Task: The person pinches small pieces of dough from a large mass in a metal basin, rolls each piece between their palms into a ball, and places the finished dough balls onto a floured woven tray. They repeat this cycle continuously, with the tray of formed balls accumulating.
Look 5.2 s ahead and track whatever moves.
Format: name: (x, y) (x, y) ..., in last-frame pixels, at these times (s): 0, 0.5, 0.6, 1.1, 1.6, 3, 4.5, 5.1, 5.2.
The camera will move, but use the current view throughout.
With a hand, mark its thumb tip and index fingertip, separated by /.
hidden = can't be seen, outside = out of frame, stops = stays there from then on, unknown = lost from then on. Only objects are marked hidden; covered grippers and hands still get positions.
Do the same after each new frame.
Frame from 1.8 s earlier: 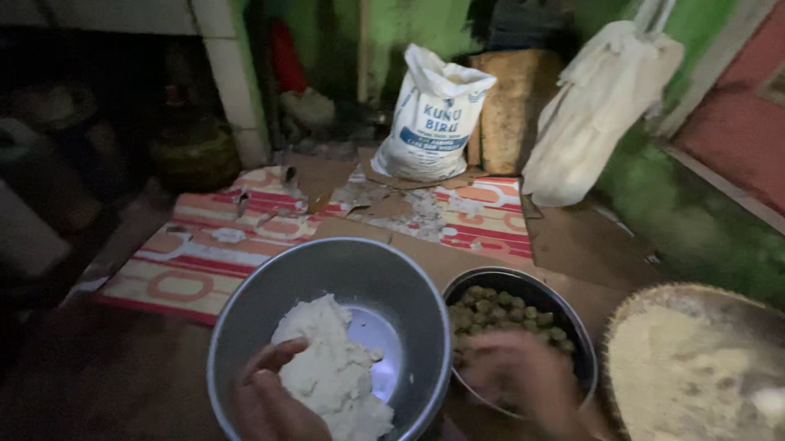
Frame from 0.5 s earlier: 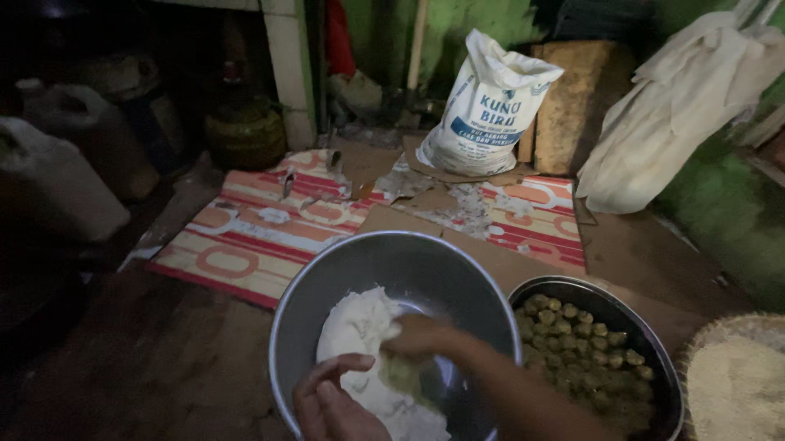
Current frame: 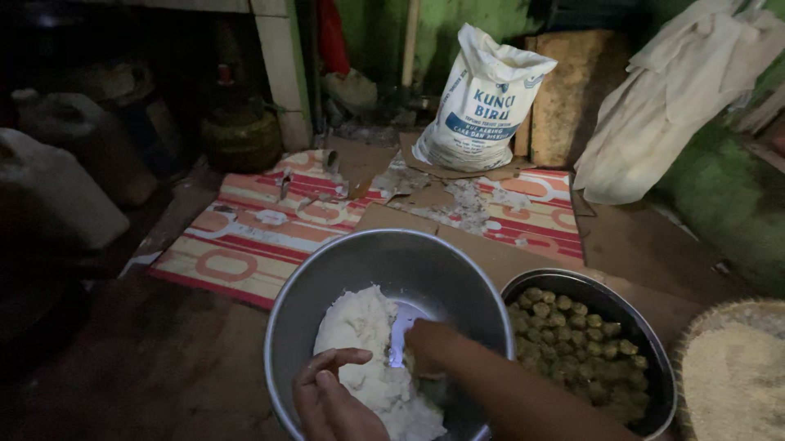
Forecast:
small white dough piece: hidden (414, 323) (401, 305) (419, 345) (443, 397) (534, 390) hidden (556, 405) (552, 412)
left hand: (321, 378)/(329, 356) (327, 374)/(338, 357) (328, 373)/(336, 356) (330, 370)/(336, 355) (332, 363)/(338, 348) (444, 366)/(464, 285) (494, 385)/(528, 321) (511, 362)/(538, 348) (532, 379)/(552, 364)
right hand: (418, 370)/(413, 353) (426, 333)/(424, 326) (418, 318)/(416, 311) (401, 339)/(398, 316) (444, 391)/(430, 379) (471, 381)/(543, 318) (508, 399)/(558, 343) (568, 392)/(587, 344) (588, 399)/(603, 349)

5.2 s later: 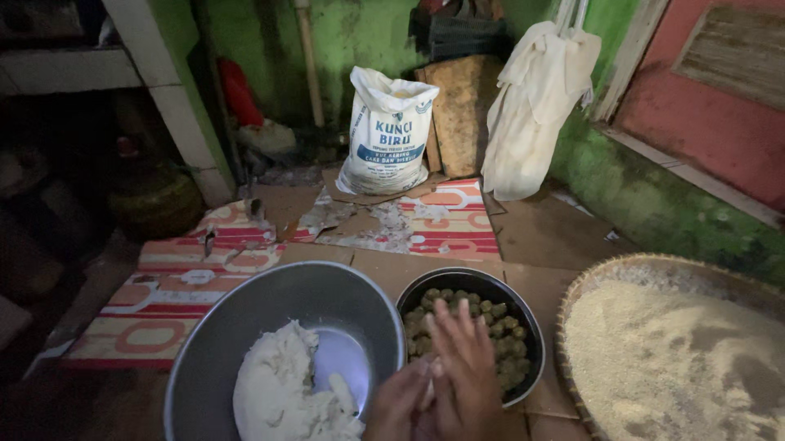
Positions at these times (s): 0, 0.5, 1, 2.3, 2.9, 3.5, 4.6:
small white dough piece: (429, 388) (415, 379) (388, 370) (422, 364) (442, 371) (619, 321) hidden
small white dough piece: (340, 391) (340, 391) (340, 391) (340, 391) (340, 391) (340, 391) (362, 362)
green-brown filling ball: hidden hidden hidden (430, 362) (442, 374) hidden hidden
left hand: (418, 366)/(438, 349) (392, 368)/(410, 349) (379, 361)/(387, 347) (427, 384)/(411, 352) (436, 383)/(431, 355) (273, 369)/(276, 352) (357, 382)/(352, 348)
right hand: (442, 368)/(451, 324) (412, 376)/(403, 379) (459, 318)/(459, 310) (453, 388)/(451, 347) (461, 378)/(458, 353) (601, 317)/(536, 303) (358, 381)/(351, 361)

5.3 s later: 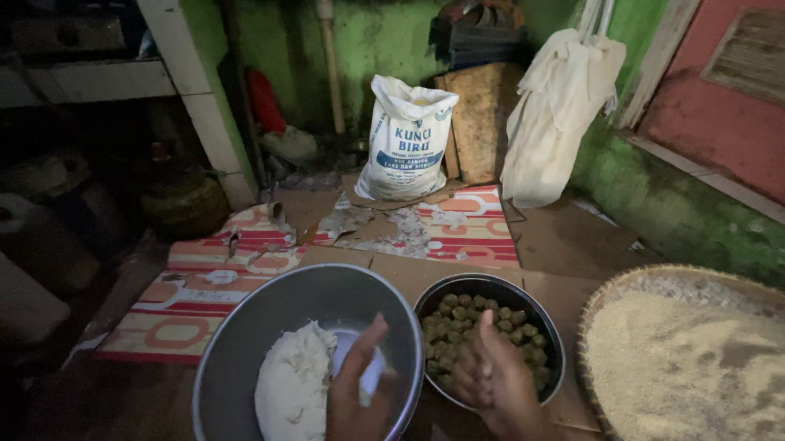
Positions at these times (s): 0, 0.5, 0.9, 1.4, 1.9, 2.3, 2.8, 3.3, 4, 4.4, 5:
small white dough piece: hidden hidden (421, 391) (404, 368) (378, 369) (388, 367) (402, 361) (423, 390) (425, 376) hidden hidden
green-brown filling ball: hidden hidden hidden hidden hidden (437, 305) (411, 361) (416, 368) (422, 380) hidden hidden
left hand: (381, 368)/(377, 335) (359, 379)/(379, 326) (379, 365)/(403, 337) (380, 366)/(401, 342) (366, 363)/(378, 345) (384, 357)/(393, 347) (424, 383)/(411, 342) (428, 397)/(419, 367) (416, 392)/(412, 361) (454, 419)/(425, 356) (302, 369)/(287, 372)
right hand: (487, 329)/(481, 370) (380, 390)/(422, 333) (392, 395)/(412, 351) (403, 367)/(388, 356) (464, 322)/(472, 314) (438, 320)/(447, 303) (426, 387)/(427, 361) (442, 386)/(436, 365) (443, 394)/(440, 371) (474, 365)/(444, 366) (364, 393)/(347, 377)

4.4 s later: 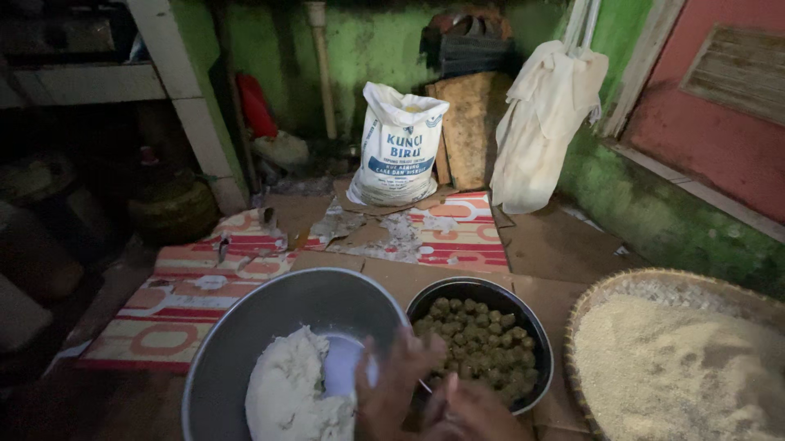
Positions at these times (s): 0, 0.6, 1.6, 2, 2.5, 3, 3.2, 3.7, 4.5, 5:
small white dough piece: hidden hidden (439, 373) (438, 393) (437, 421) (416, 372) (427, 375) (386, 367) (413, 366) (437, 391)
green-brown filling ball: hidden hidden hidden hidden hidden hidden hidden hidden (421, 362) (434, 382)
left hand: (448, 418)/(419, 356) (297, 371)/(283, 374) (369, 368)/(364, 359) (353, 340)/(385, 308) (390, 358)/(415, 323) (414, 382)/(420, 352) (423, 389)/(421, 354) (381, 361)/(388, 346) (374, 360)/(415, 334) (443, 402)/(433, 366)
right hand: (467, 366)/(437, 367) (358, 396)/(341, 379) (440, 344)/(423, 342) (470, 355)/(456, 357) (418, 376)/(433, 331) (435, 365)/(424, 338) (432, 363)/(408, 365) (456, 334)/(457, 325) (424, 396)/(429, 358) (453, 382)/(450, 364)

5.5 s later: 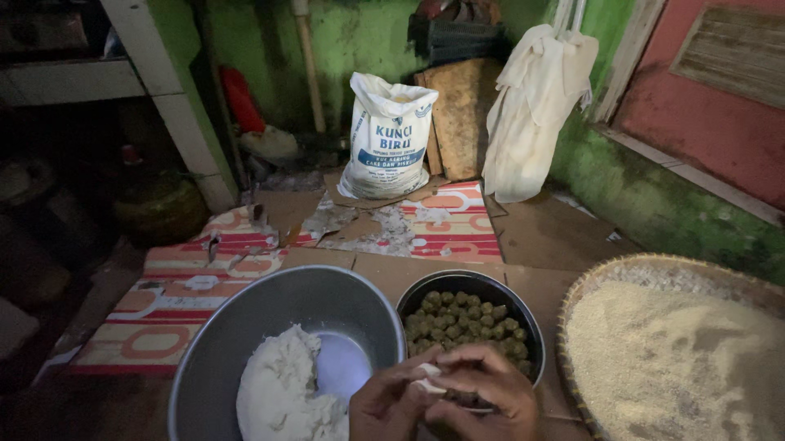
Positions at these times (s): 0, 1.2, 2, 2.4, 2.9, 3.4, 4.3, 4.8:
small white dough piece: hidden hidden hidden (343, 367) (380, 370) (375, 369) (381, 380) (391, 385)
left hand: (418, 386)/(422, 368) (238, 404)/(232, 403) (251, 399)/(253, 398) (251, 390)/(257, 389) (266, 350)/(302, 311) (291, 362)/(338, 297) (371, 379)/(369, 402) (356, 374)/(357, 363)
right hand: (435, 405)/(441, 377) (333, 405)/(337, 383) (316, 438)/(322, 404) (331, 349)/(326, 364) (353, 348)/(351, 338) (326, 363)/(361, 293) (382, 397)/(373, 376) (441, 336)/(424, 342)

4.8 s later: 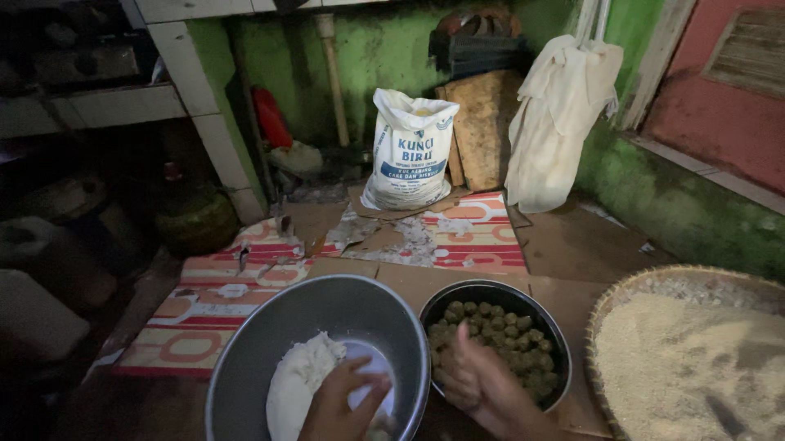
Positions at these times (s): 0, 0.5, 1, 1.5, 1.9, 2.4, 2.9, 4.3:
small white dough piece: (417, 391) (427, 396) (437, 401) (429, 380) (393, 376) (395, 369) (408, 366) (440, 373)
left hand: (383, 380)/(383, 370) (386, 389)/(419, 331) (391, 363)/(435, 352) (414, 390)/(424, 358) (388, 371)/(400, 355) (396, 368)/(403, 352) (374, 362)/(412, 341) (429, 392)/(423, 352)
right hand: (467, 344)/(450, 350) (400, 388)/(450, 322) (417, 383)/(415, 338) (426, 379)/(409, 365) (449, 346)/(451, 337) (460, 349)/(466, 338) (429, 366)/(441, 339) (457, 391)/(455, 364)

